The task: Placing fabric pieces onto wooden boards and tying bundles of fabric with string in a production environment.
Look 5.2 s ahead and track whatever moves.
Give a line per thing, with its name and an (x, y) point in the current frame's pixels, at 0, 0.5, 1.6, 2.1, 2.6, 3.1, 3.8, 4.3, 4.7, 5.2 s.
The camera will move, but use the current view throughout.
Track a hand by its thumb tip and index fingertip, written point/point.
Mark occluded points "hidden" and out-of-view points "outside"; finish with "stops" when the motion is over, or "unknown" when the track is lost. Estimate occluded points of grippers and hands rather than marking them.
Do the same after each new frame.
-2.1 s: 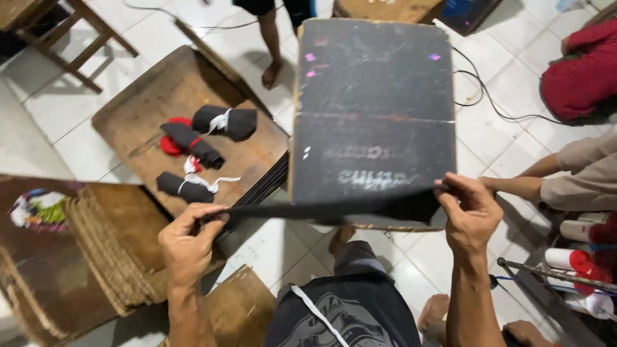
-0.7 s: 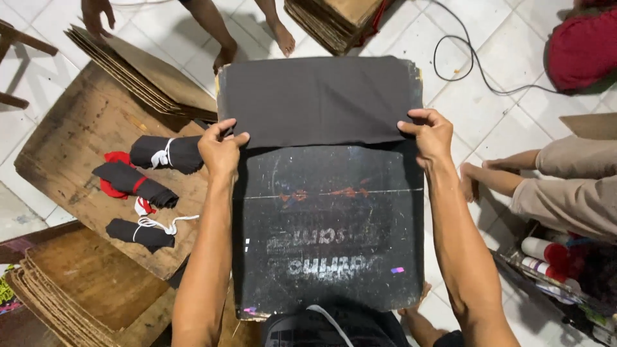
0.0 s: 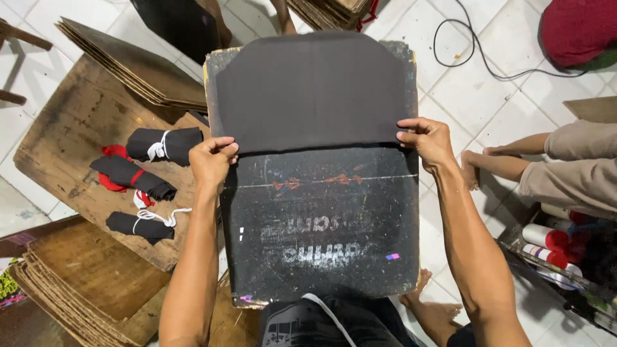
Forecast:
dark grey fabric sleeve piece: (312, 94) (313, 108) (313, 123) stops
left hand: (236, 145)/(231, 139) (235, 166)/(232, 159) (235, 184)/(234, 179) (224, 122)/(215, 110) (232, 125)/(223, 110) (216, 124)/(212, 115) (213, 120)/(209, 118) (185, 120)/(175, 112) (361, 189)/(350, 155) (300, 190)/(292, 168)
right hand: (396, 136)/(401, 123) (401, 156)/(403, 148) (404, 172)/(403, 165) (407, 111)/(414, 96) (402, 113)/(411, 99) (412, 111)/(419, 98) (415, 106)/(419, 102) (449, 109)/(457, 100) (374, 189)/(382, 164) (339, 199)/(342, 167)

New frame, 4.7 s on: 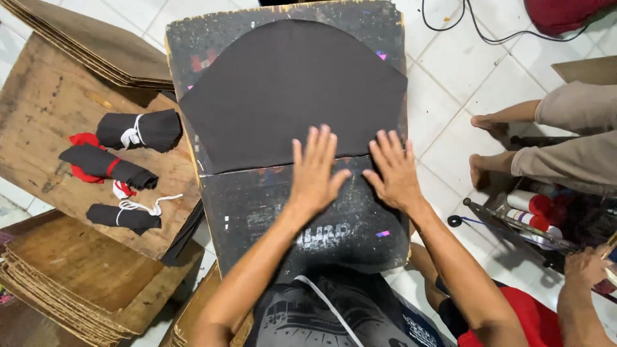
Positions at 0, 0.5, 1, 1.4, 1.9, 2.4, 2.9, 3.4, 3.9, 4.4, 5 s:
left hand: (349, 171)/(335, 135) (285, 176)/(275, 152) (205, 174)/(209, 173) (206, 177)/(209, 176) (335, 123)/(308, 84) (282, 126)/(243, 99) (285, 134)/(241, 110) (263, 116)/(217, 88) (248, 114)/(202, 92) (191, 110)/(189, 112) (182, 113)/(182, 113)
right hand: (363, 170)/(370, 142) (327, 182)/(328, 149) (268, 170)/(268, 167) (266, 169)/(268, 168) (283, 189)/(282, 181) (316, 141)/(329, 111) (393, 141)/(422, 119) (354, 106)/(362, 67) (325, 122)/(329, 82) (324, 122)/(329, 83) (305, 120)/(314, 81)

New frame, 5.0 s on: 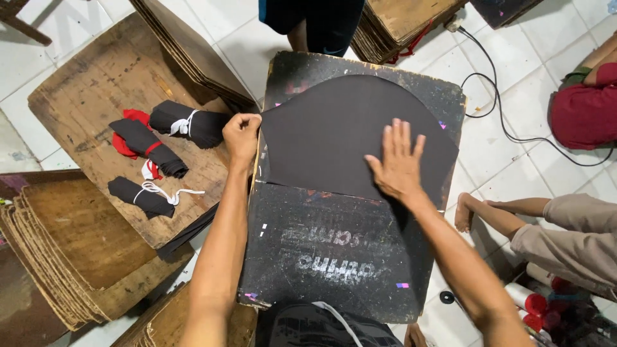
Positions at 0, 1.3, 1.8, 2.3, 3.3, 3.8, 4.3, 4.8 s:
left hand: (259, 118)/(259, 117) (317, 145)/(280, 115) (269, 251)/(244, 233) outside outside outside outside (227, 343)/(229, 337)
right hand: (365, 155)/(384, 125) (343, 223)/(354, 196) (298, 287)/(300, 259) (245, 339)/(233, 324) outside outside outside outside

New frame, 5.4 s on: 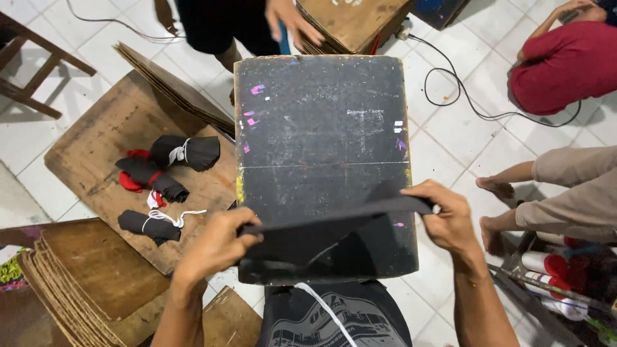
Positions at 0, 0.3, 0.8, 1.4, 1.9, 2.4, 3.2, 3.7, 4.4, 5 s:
dark grey fabric sleeve piece: (328, 229) (319, 147) (331, 21) (319, 79) (320, 92) (321, 105) (321, 113) stops
left hand: (258, 240)/(261, 229) (221, 151)/(224, 154) (232, 33)/(225, 29) (255, 114)/(247, 105) (250, 139)/(249, 135) (250, 155)/(249, 151) (252, 164)/(250, 160) (244, 110)/(237, 101) (234, 107)/(239, 105) (236, 109)/(236, 105)
right hand: (412, 201)/(401, 192) (430, 143)/(426, 139) (437, 26)/(436, 21) (387, 107)/(391, 99) (391, 135)/(391, 129) (392, 147)/(391, 141) (393, 156)/(391, 150) (398, 110)/(401, 99) (402, 107)/(408, 101) (404, 106)/(408, 102)

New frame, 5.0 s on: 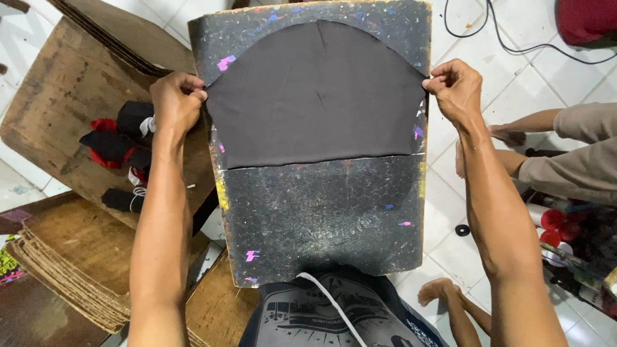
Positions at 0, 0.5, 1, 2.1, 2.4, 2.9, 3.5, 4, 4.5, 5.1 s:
long white string: (335, 306) (335, 306) (335, 306) (335, 306) (335, 306) (335, 306) (335, 306) (381, 332) (495, 270) (313, 223)
left hand: (204, 92)/(203, 88) (201, 91)/(201, 88) (273, 117)/(249, 77) (300, 119)/(280, 91) (304, 121)/(280, 87) (329, 102)/(296, 60) (356, 63)/(322, 20) (315, 152)/(279, 123) outside (146, 224)/(169, 230)
right hand: (426, 81)/(433, 77) (426, 81)/(432, 76) (320, 136)/(326, 108) (293, 146)/(306, 110) (333, 111)/(345, 73) (370, 106)/(394, 71) (370, 119)/(388, 83) outside (538, 228)/(533, 228) (477, 211)/(477, 205)

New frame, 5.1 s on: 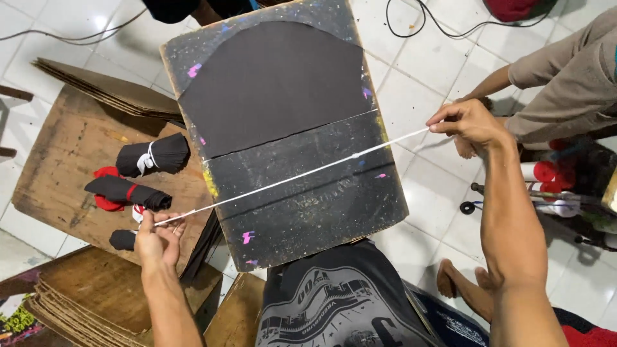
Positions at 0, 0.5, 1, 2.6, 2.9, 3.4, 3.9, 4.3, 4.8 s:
long white string: (294, 177) (185, 219) stops
thick dark fabric bundle with wide white tie: (152, 156) (152, 156) (152, 156) (134, 157) (55, 212) outside outside outside (84, 293)
left hand: (147, 213)/(169, 214) (186, 233)/(201, 241) (242, 317)/(248, 318) (155, 321)/(166, 323) (48, 292)/(53, 287) outside outside outside (17, 344)/(25, 336)
right hand: (433, 130)/(432, 126) (420, 146)/(427, 139) (361, 265)/(360, 263) (138, 168)/(138, 154) (56, 236)/(60, 214) outside outside outside (83, 321)/(96, 285)

